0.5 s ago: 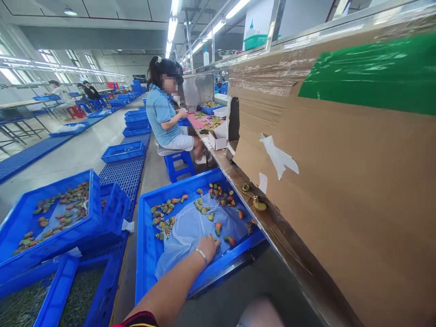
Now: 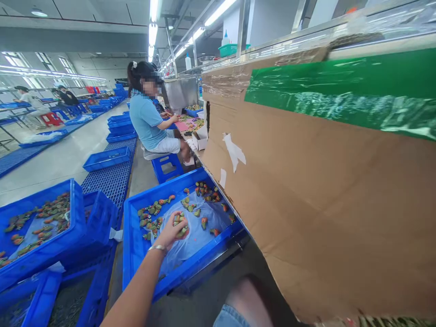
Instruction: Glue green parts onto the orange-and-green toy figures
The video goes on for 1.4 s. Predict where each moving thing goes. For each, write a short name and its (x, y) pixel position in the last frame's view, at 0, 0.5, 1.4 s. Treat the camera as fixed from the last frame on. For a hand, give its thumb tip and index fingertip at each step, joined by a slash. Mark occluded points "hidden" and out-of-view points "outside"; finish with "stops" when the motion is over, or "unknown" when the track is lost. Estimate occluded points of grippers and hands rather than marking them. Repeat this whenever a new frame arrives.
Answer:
handful of orange-and-green toy figures: (180, 224) outside outside
left hand: (188, 219)/(188, 214) outside unknown

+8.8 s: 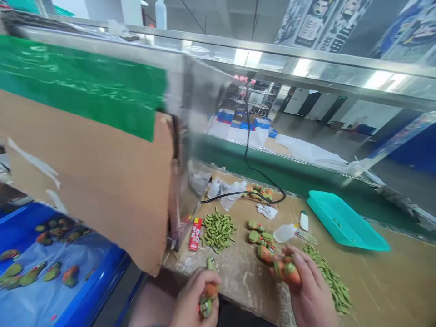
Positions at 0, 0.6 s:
handful of orange-and-green toy figures: (208, 292) (269, 257)
left hand: (219, 300)/(226, 285) (283, 289)/(281, 244)
right hand: (292, 256)/(282, 251) (302, 253)/(300, 243)

